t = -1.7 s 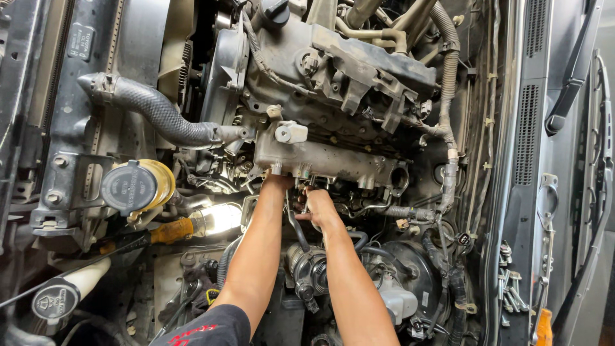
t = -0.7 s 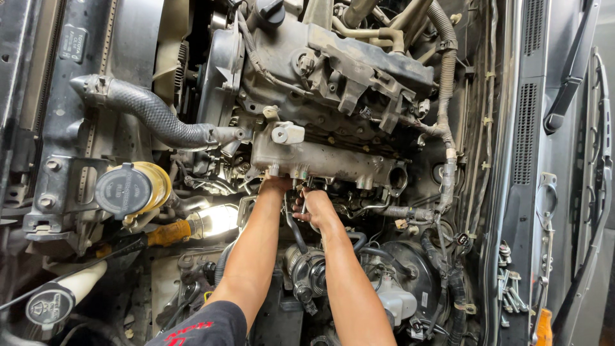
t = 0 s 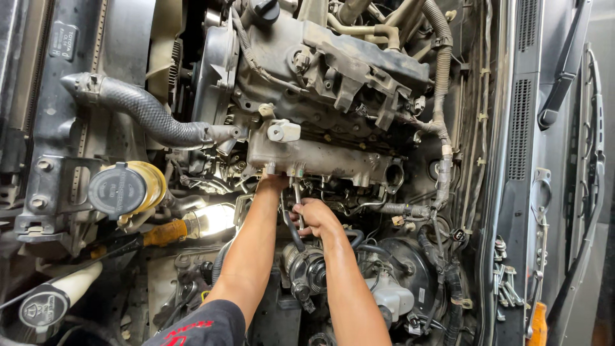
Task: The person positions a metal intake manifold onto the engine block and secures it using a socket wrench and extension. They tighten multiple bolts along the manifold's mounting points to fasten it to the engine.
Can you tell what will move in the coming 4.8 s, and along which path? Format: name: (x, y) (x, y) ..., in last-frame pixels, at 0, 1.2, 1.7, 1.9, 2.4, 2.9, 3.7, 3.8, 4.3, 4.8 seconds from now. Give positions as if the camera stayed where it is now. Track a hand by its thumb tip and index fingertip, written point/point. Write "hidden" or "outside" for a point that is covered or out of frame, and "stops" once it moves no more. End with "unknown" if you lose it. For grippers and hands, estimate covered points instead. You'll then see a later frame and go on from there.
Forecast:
metal socket extension bar: (299, 204) (308, 199) (307, 199) (307, 197) (305, 200) (303, 199) (306, 197) (305, 197) (258, 302) outside
left hand: (273, 146)/(290, 141) (312, 172)/(302, 157) (278, 167)/(288, 146) (311, 176)/(302, 166) (308, 177)/(301, 169) (308, 181)/(305, 174) (309, 181)/(305, 179) (300, 205)/(298, 198) outside outside
right hand: (295, 204)/(290, 208) (303, 195)/(300, 194) (302, 195)/(298, 193) (299, 191)/(296, 191) (300, 181)/(297, 186) (300, 176)/(297, 189) (295, 202)/(292, 208) (304, 208)/(300, 215) (261, 345)/(272, 341) outside

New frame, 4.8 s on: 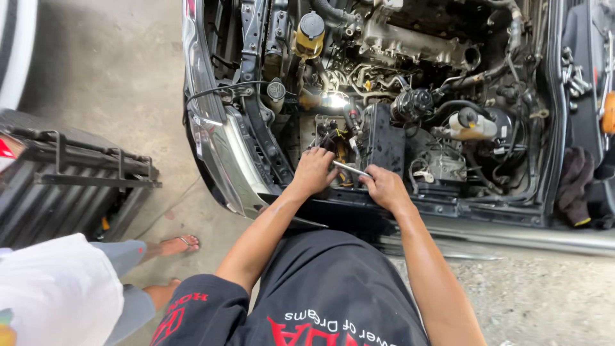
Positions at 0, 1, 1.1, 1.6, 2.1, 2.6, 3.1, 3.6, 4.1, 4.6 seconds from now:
metal socket extension bar: (350, 169) (346, 175) (345, 174) (346, 176) (343, 176) (336, 162) (356, 139) (352, 149) (351, 149) (354, 135)
left hand: (337, 171)/(331, 159) (332, 177)/(325, 167) (332, 177)/(325, 170) (328, 179)/(323, 172) (327, 178)/(322, 174) (326, 175)/(318, 175) (347, 143)/(339, 143) (339, 155)/(332, 157) (336, 154)/(330, 156) (344, 138)/(337, 136)
right hand: (361, 179)/(368, 178) (360, 183)/(366, 181) (360, 183)/(365, 181) (359, 183)/(364, 181) (358, 183)/(363, 184) (349, 163)/(354, 156) (363, 142)/(372, 141) (359, 149)/(368, 150) (358, 149)/(367, 150) (365, 137)/(371, 138)

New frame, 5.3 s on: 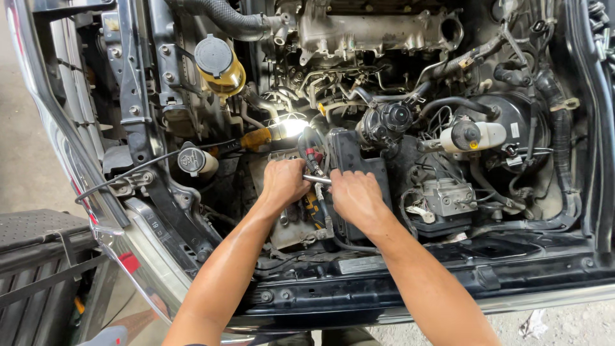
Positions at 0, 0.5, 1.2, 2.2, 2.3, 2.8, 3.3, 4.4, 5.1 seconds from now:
metal socket extension bar: (316, 179) (313, 179) (312, 181) (270, 177) (270, 176) hidden hidden hidden hidden
left hand: (306, 176)/(300, 175) (303, 177)/(300, 175) (300, 177)/(298, 173) (278, 183)/(275, 184) (278, 181)/(274, 184) (271, 166)/(259, 163) (271, 166)/(255, 158) (270, 175)/(256, 164) (270, 177)/(256, 167)
right hand: (331, 188)/(339, 185) (323, 192)/(333, 186) (324, 191)/(331, 187) (311, 206)/(321, 184) (311, 207)/(320, 187) (306, 210)/(314, 191) (316, 151)/(311, 145) (367, 56)/(352, 49) (370, 48)/(352, 46)

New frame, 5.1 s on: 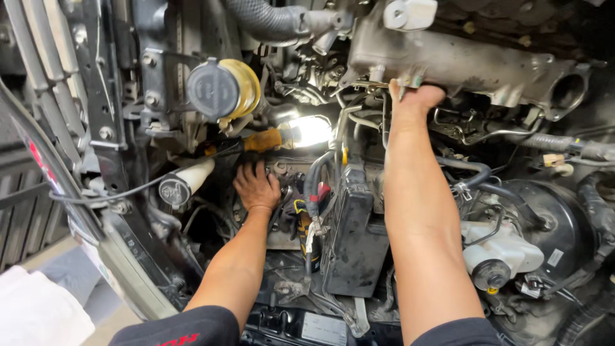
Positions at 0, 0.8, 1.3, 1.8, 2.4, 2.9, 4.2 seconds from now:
right hand: (446, 63)/(424, 52) (437, 55)/(418, 40) (435, 58)/(418, 44) (432, 60)/(417, 46) (431, 59)/(418, 45) (432, 56)/(419, 41) (387, 272)/(391, 251)

